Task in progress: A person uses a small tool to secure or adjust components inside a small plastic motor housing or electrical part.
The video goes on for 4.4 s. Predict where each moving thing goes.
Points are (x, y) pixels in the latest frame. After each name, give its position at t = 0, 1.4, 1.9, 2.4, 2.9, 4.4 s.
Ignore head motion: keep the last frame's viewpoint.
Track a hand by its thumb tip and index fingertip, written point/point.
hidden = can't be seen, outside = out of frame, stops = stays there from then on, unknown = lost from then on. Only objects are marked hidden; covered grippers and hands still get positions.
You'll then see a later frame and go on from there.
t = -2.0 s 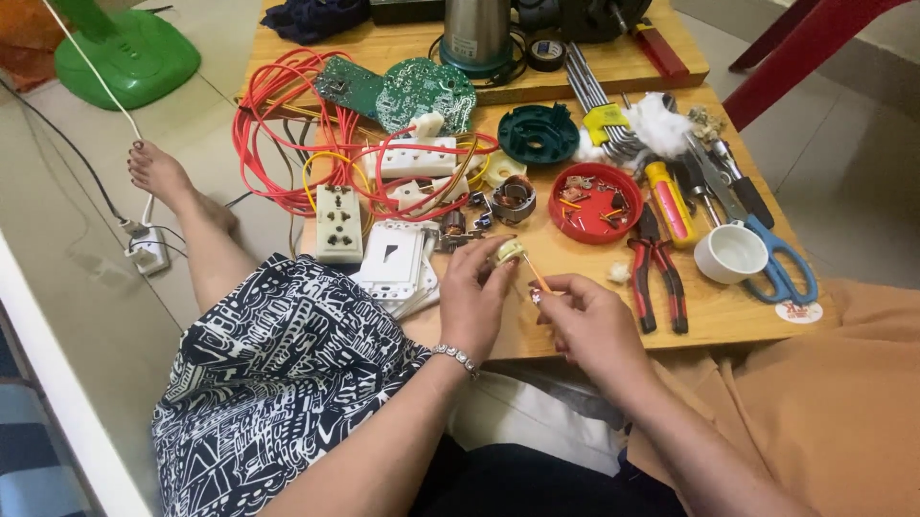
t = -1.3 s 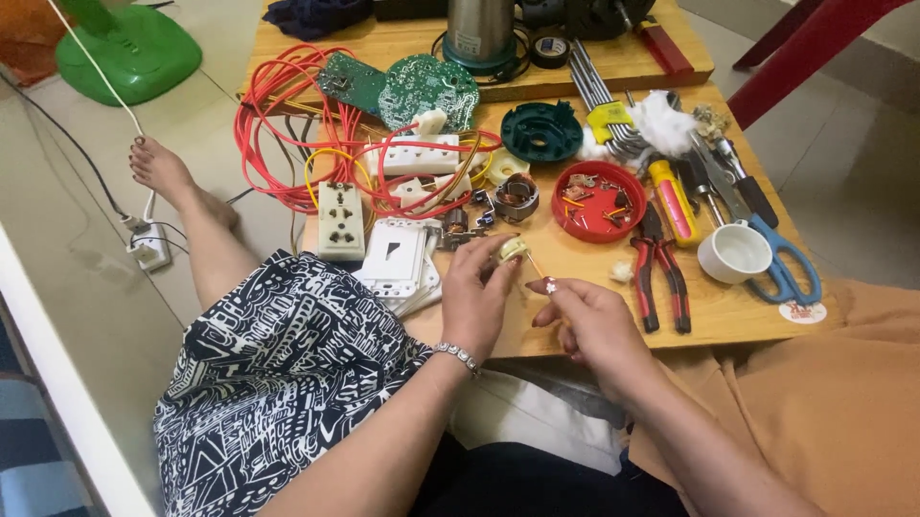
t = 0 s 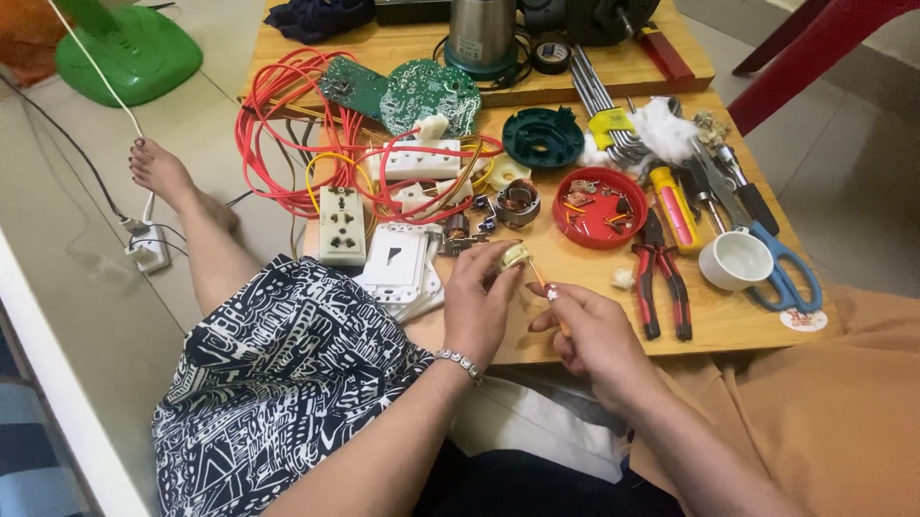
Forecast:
small orange screwdriver: (555, 303) (568, 316) (568, 320) (572, 319) (571, 301) (554, 291)
left hand: (516, 271)/(516, 243) (520, 271)/(519, 244) (521, 275)/(519, 244) (518, 276)/(515, 248) (515, 262)/(508, 246) (515, 266)/(495, 229)
right hand: (553, 294)/(538, 287) (554, 287)/(534, 284) (555, 291)/(532, 288) (559, 283)/(541, 289) (534, 284)/(543, 279) (524, 287)/(534, 267)

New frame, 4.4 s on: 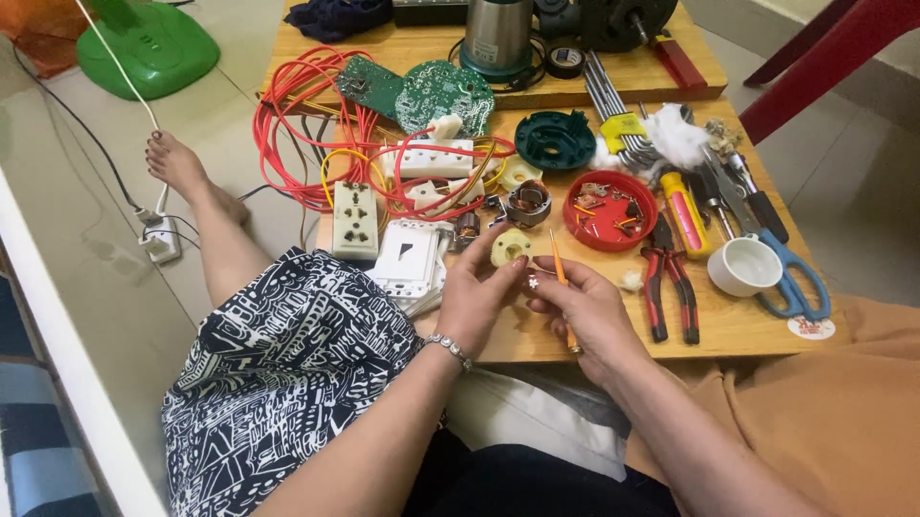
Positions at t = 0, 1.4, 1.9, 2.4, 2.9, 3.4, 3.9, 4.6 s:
left hand: (524, 263)/(505, 226) (488, 247)/(487, 238) (502, 251)/(499, 237) (519, 257)/(512, 243) stops
right hand: (533, 283)/(543, 264) (524, 304)/(528, 297) (535, 291)/(533, 290) (539, 283)/(538, 284) (540, 281)/(541, 282) (541, 279)/(541, 283) (545, 274)/(543, 288) (538, 283)/(538, 286)

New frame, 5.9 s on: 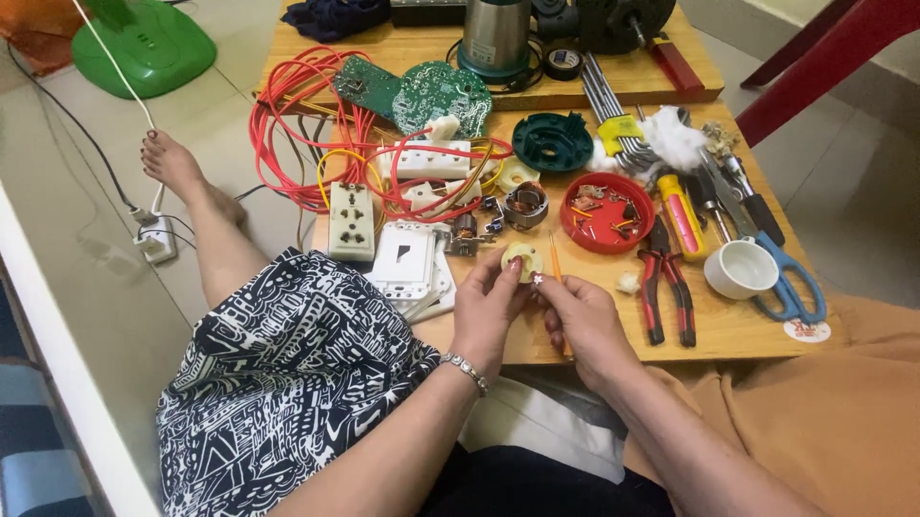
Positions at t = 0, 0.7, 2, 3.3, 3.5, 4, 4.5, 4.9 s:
right hand: (538, 283)/(537, 300) (540, 282)/(539, 296) (542, 287)/(548, 281) (538, 286)/(542, 281) (536, 291)/(538, 284) (538, 289)/(542, 283) stops

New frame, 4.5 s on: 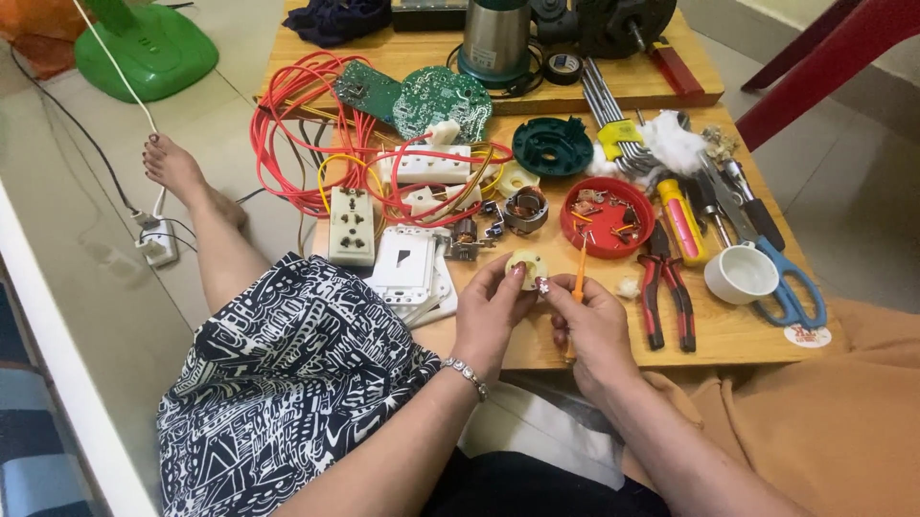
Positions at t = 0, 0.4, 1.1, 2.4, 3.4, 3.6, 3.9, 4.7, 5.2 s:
round pale yellow plastic housing: (525, 270) (525, 270) (527, 270) (525, 270) (527, 270) (526, 270) (524, 269) (507, 252) (484, 232)
small orange screwdriver: (578, 296) (579, 295) (578, 296) (578, 296) (578, 294) (579, 294) (582, 295) (587, 274) (508, 312)
left hand: (520, 267)/(512, 258) (519, 265)/(512, 257) (522, 267)/(515, 257) (521, 267)/(515, 257) (525, 268)/(517, 257) (523, 267)/(514, 257) (520, 265)/(511, 255) (500, 252)/(494, 241) (476, 233)/(468, 218)
right hand: (542, 284)/(548, 284) (539, 288)/(547, 286) (540, 286)/(548, 287) (546, 283)/(552, 284) (553, 282)/(550, 286) (553, 280)/(549, 285) (557, 285)/(550, 285) (585, 283)/(599, 248) (605, 286)/(605, 253)

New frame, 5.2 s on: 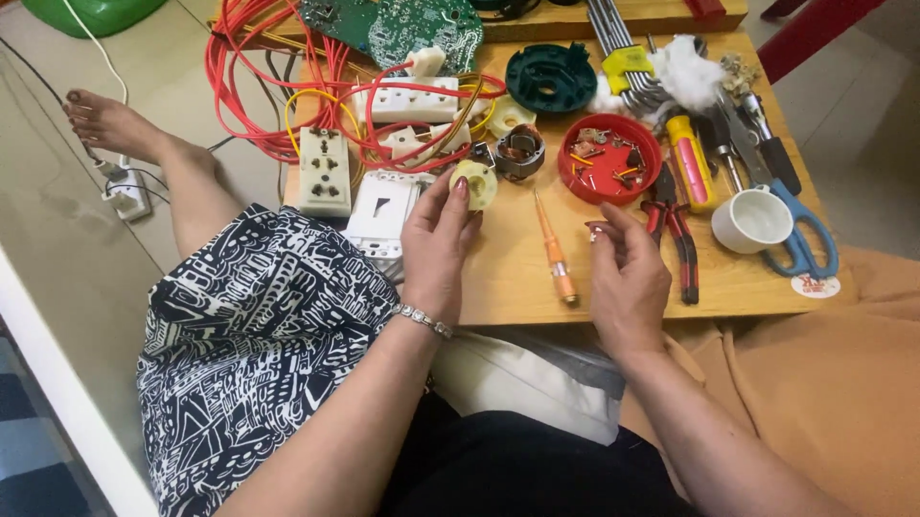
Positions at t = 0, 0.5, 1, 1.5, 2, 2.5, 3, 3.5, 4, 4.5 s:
round pale yellow plastic housing: (473, 185) (489, 204) (467, 203) (470, 208) (465, 212) (471, 220) (471, 222) (476, 230) stops
left hand: (464, 185)/(456, 170) (481, 202)/(476, 188) (458, 200)/(452, 185) (460, 203)/(457, 190) (452, 210)/(449, 196) (459, 216)/(456, 203) (465, 222)/(461, 210) (470, 229)/(465, 217) (473, 230)/(467, 217) (473, 235)/(474, 220)
right hand: (602, 242)/(604, 207) (624, 235)/(619, 203) (625, 235)/(623, 209) (600, 238)/(594, 218) (520, 407)/(517, 330) (514, 368)/(510, 358) (533, 348)/(519, 347) (509, 348)/(522, 357) (521, 351)/(528, 354) (541, 364)/(527, 371)

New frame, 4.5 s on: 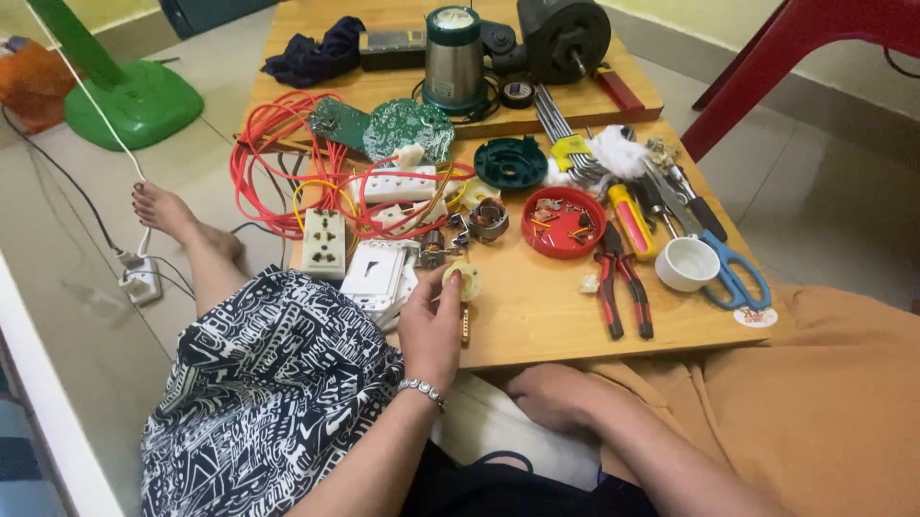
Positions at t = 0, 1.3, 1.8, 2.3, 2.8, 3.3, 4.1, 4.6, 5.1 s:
round pale yellow plastic housing: (461, 279) (525, 276) (523, 276) (471, 262) (455, 262) (487, 262) (491, 248) stops
small orange screwdriver: (466, 306) (466, 306) (466, 306) (479, 291) (490, 277) (561, 262) (550, 280) stops
left hand: (456, 282)/(457, 270) (522, 280)/(521, 244) (520, 279)/(517, 244) (473, 263)/(462, 236) (459, 261)/(446, 241) (495, 268)/(487, 244) (501, 258)/(488, 232) (501, 261)/(492, 234) (503, 266)/(494, 238)
right hand: (526, 402)/(515, 413) (535, 266)/(534, 261) (540, 263)/(531, 263) (542, 271)/(538, 262) (486, 313)/(490, 287) (574, 268)/(559, 262) (554, 285)/(546, 267) (553, 289)/(541, 267) (558, 288)/(541, 275)

